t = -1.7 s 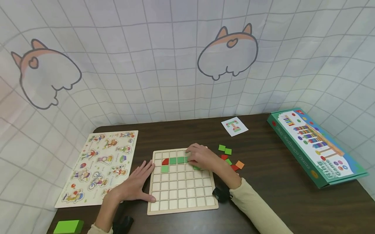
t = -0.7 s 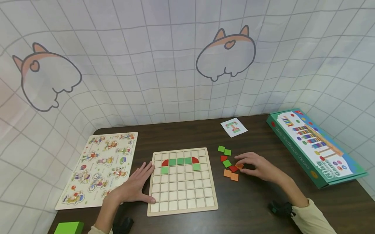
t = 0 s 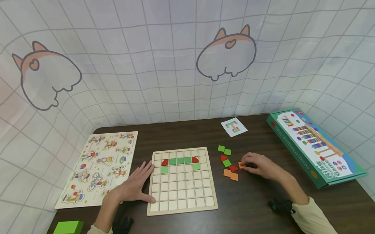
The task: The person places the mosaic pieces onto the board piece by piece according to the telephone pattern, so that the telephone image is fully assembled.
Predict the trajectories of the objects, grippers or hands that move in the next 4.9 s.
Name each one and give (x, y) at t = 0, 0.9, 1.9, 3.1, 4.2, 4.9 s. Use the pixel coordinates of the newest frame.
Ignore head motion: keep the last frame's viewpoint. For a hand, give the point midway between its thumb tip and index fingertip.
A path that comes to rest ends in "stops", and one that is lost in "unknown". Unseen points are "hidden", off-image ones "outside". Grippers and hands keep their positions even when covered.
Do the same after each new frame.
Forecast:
orange square tile: (242, 165) (182, 168) stops
orange square tile: (234, 176) (234, 176) (234, 176) (234, 177) (214, 172) (179, 177)
right hand: (240, 166) (181, 168) (182, 171) (231, 180) (212, 172) (180, 177)

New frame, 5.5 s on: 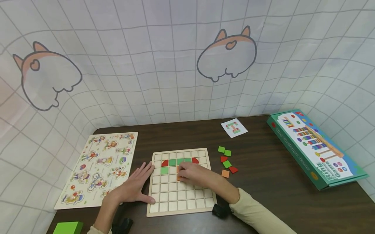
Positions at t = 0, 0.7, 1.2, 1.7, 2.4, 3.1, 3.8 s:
orange square tile: (226, 174) (226, 174) (225, 174) (225, 174) (224, 175) (206, 181) (179, 186)
right hand: (180, 177) (184, 179) (199, 176) (222, 176) (223, 177) (205, 181) (180, 185)

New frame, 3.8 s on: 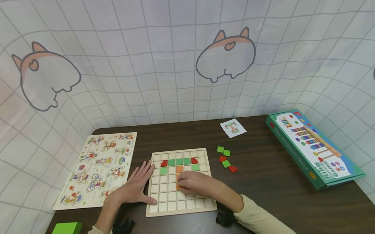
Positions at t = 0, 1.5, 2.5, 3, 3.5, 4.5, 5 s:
red quarter-circle tile: (233, 169) (232, 169) (233, 172) (234, 173) (210, 177) (187, 184) (187, 185)
right hand: (180, 185) (227, 170) (231, 175) (229, 175) (204, 177) (184, 184) (185, 183)

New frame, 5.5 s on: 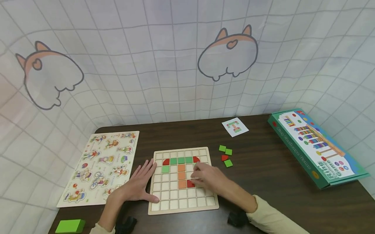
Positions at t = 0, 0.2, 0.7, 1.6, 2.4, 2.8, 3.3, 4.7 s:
red quarter-circle tile: (224, 157) (224, 157) (224, 157) (226, 159) (226, 161) (228, 159) (214, 156) (173, 185)
right hand: (192, 176) (211, 159) (226, 155) (223, 165) (222, 160) (224, 161) (209, 156) (172, 183)

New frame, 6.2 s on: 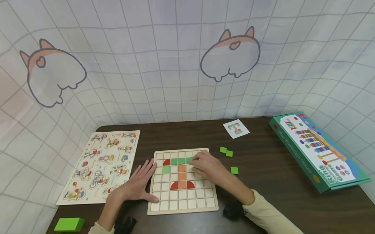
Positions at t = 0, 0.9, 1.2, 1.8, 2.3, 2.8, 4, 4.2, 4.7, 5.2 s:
green square tile: (223, 150) (222, 150) (222, 150) (184, 184) (172, 196) stops
right hand: (191, 166) (220, 149) (220, 152) (184, 181) (172, 195) (173, 195) (231, 150) (232, 149) (228, 154) unknown

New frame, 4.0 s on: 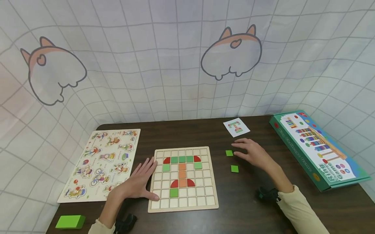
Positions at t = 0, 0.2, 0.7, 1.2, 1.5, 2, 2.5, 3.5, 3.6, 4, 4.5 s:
green square tile: (229, 153) (229, 153) (229, 153) (229, 153) (229, 153) (218, 156) (184, 191) stops

